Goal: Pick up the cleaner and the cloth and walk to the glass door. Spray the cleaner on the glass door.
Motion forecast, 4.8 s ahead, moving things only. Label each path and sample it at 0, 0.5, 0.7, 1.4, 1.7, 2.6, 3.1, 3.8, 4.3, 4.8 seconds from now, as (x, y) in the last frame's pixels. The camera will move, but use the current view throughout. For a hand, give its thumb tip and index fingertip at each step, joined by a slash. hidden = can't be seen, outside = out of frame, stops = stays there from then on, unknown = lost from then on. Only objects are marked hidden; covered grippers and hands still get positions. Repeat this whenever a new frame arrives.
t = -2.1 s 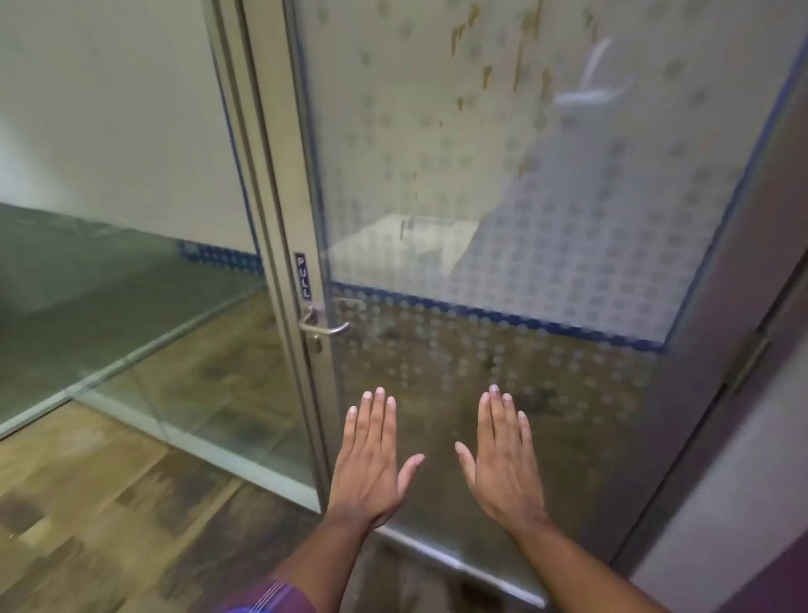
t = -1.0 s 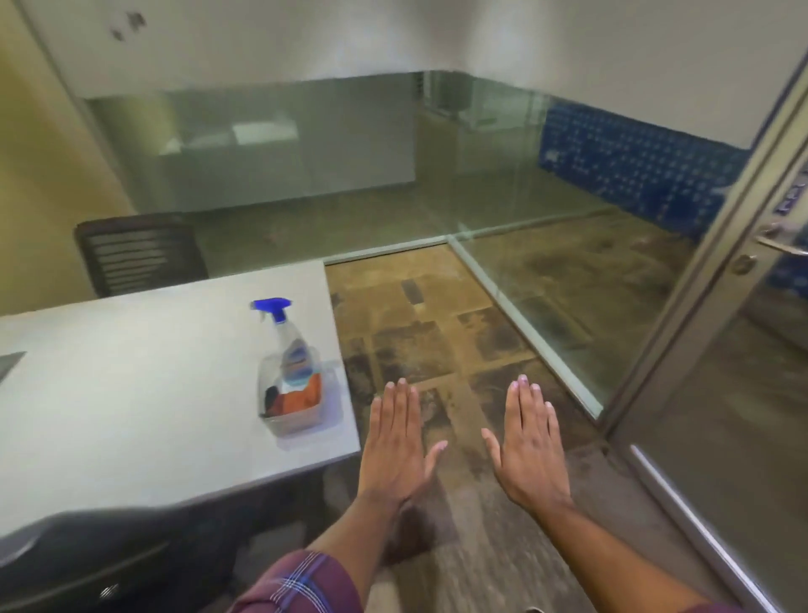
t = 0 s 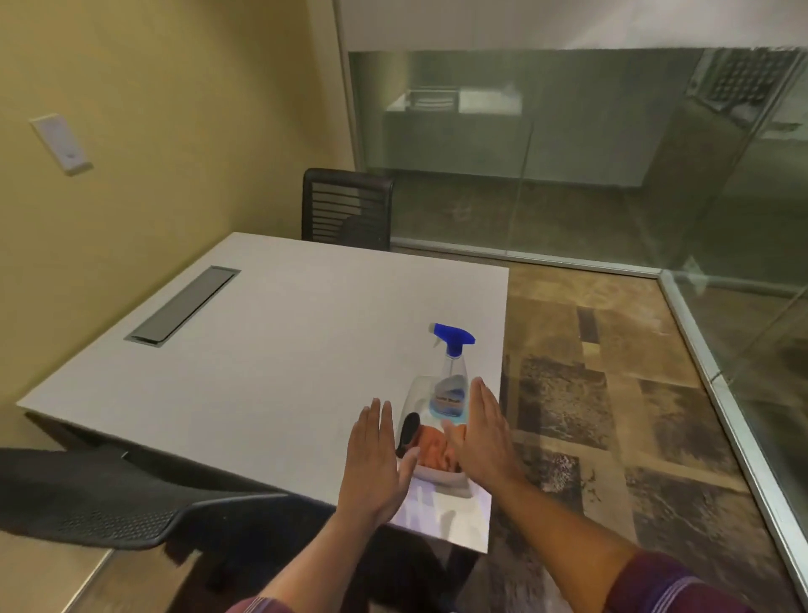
clear spray bottle with blue trigger: (451, 377) (449, 378) (448, 370) (472, 374) (540, 457) outside hidden hidden hidden hidden
left hand: (415, 445)/(384, 400) (419, 401)/(391, 373) (429, 403)/(401, 369) (492, 426)/(437, 365) (552, 529)/(501, 434) unknown
right hand: (443, 415)/(476, 376) (445, 372)/(452, 365) (442, 363)/(453, 357) (477, 354)/(492, 360) (554, 462)/(574, 410) unknown

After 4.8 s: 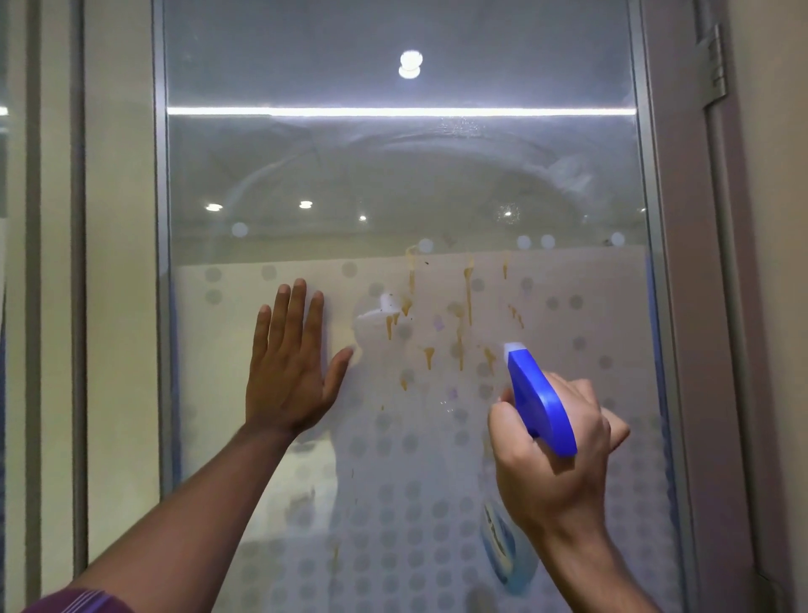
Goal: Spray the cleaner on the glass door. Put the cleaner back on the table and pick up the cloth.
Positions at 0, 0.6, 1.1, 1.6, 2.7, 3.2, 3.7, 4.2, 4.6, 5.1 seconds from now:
clear spray bottle with blue trigger: (520, 487) (504, 536) (464, 605) outside hidden hidden hidden hidden hidden hidden
left hand: (341, 346)/(307, 293) (337, 347)/(305, 293) (331, 368)/(301, 312) (364, 542)/(351, 476) unknown
right hand: (520, 418)/(531, 436) (497, 457)/(480, 448) (451, 468)/(442, 470) (436, 543)/(413, 510) unknown

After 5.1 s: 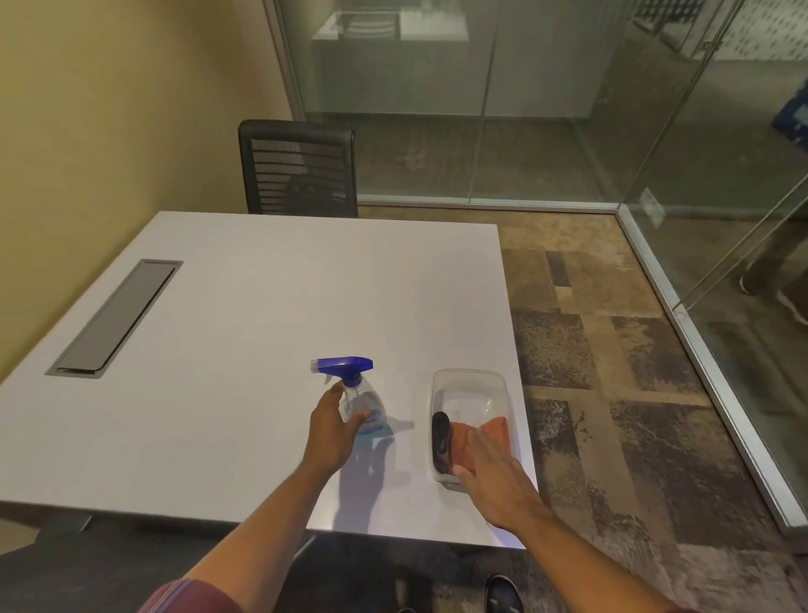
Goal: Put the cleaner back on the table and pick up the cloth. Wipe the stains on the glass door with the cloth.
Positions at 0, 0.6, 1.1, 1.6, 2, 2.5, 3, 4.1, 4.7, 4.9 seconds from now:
orange cloth with black trim: (465, 444) (465, 444) (465, 444) (470, 446) (506, 427) (606, 449) outside hidden hidden hidden
left hand: (368, 413)/(355, 388) (453, 456)/(422, 411) (466, 470)/(440, 399) (468, 468)/(440, 398) (513, 457)/(509, 380) (645, 440)/(649, 403) outside unknown
right hand: (457, 464)/(469, 436) (466, 440)/(471, 410) (483, 434)/(484, 404) (493, 429)/(479, 402) (531, 420)/(501, 381) (657, 405)/(660, 367) outside unknown

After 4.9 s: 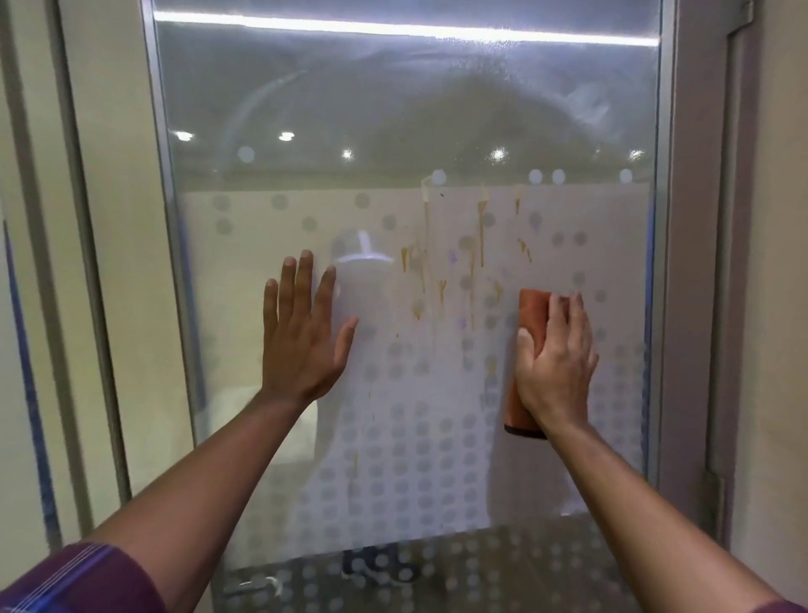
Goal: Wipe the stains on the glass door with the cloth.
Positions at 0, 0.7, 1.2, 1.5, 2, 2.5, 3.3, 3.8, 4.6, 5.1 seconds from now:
orange cloth with black trim: (533, 364) (477, 415) (476, 410) (374, 497) (405, 376) (402, 364) (502, 365) (530, 331) (574, 277) (504, 321)
left hand: (347, 315)/(318, 265) (344, 317)/(319, 267) (327, 319)/(320, 271) (325, 319)/(319, 271) (324, 317)/(318, 269) (321, 317)/(319, 271) (362, 290)/(340, 242) (361, 293)/(341, 242) stops
right hand: (526, 331)/(562, 296) (457, 423)/(446, 382) (438, 412)/(447, 368) (359, 513)/(321, 489) (381, 369)/(375, 329) (382, 347)/(367, 313) (485, 351)/(477, 312) (501, 302)/(534, 273) (560, 252)/(580, 209) (482, 317)/(458, 288)

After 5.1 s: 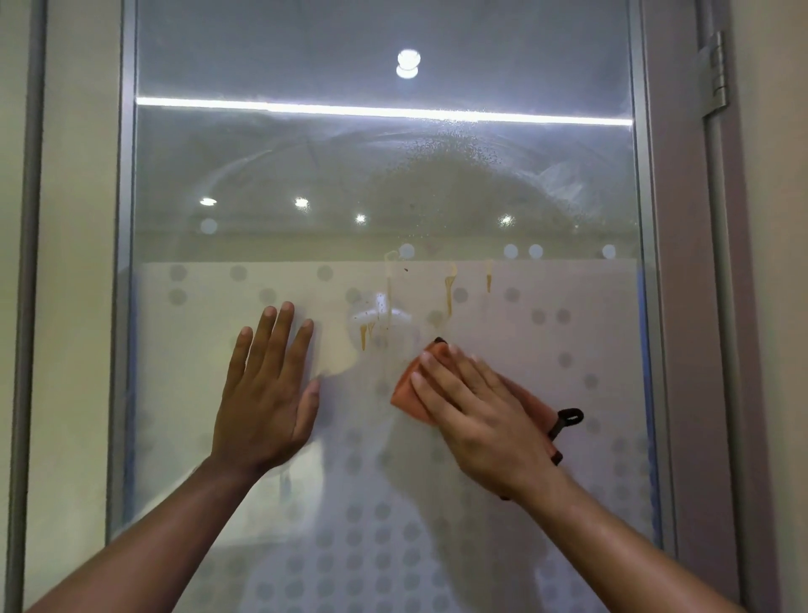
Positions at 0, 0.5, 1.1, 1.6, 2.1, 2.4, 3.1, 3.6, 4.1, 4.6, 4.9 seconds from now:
orange cloth with black trim: (473, 411) (558, 286) (521, 332) (479, 295) (537, 277) (443, 262) (430, 214) (472, 226) (342, 254) (386, 228) (311, 256)
left hand: (310, 376)/(297, 319) (314, 376)/(298, 318) (311, 374)/(297, 320) (314, 374)/(299, 319) (254, 333)/(236, 281) (252, 334)/(235, 280) (252, 335)/(236, 281) (253, 335)/(234, 281) (250, 333)/(227, 281) (247, 340)/(222, 288) (224, 327)/(193, 276)
right hand: (451, 403)/(422, 369) (537, 249)/(560, 212) (500, 307)/(487, 262) (439, 272)/(440, 225) (520, 239)/(541, 202) (408, 229)/(418, 188) (382, 181)/(393, 144) (456, 186)/(478, 155) (285, 263)/(270, 219) (347, 193)/(349, 151) (256, 249)/(245, 206)

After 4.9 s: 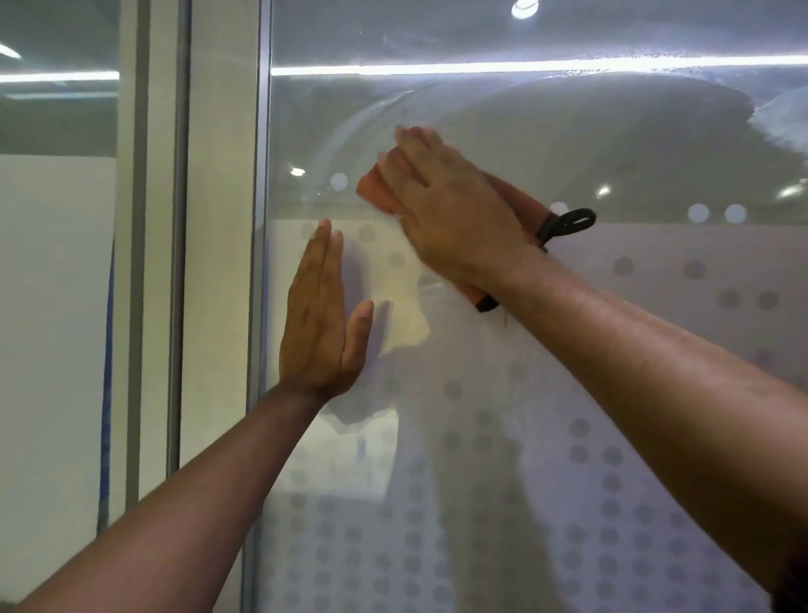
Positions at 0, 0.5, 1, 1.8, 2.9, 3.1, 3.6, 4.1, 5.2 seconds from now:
orange cloth with black trim: (454, 215) (391, 382) (503, 466) (690, 352) (709, 408) outside (771, 256) (567, 240) (390, 197)
left hand: (362, 290)/(329, 235) (316, 274)/(291, 227) (378, 339)/(352, 273) (383, 341)/(354, 274) (376, 341)/(354, 276) (377, 340)/(354, 275) (375, 343)/(351, 278) (375, 341)/(352, 276) (310, 323)/(285, 262)
right hand: (398, 205)/(386, 157) (349, 386)/(316, 346) (490, 451)/(467, 406) (668, 288)/(717, 256) (722, 366)/(764, 316) outside (756, 190)/outside (535, 231)/(539, 156) (337, 195)/(339, 136)

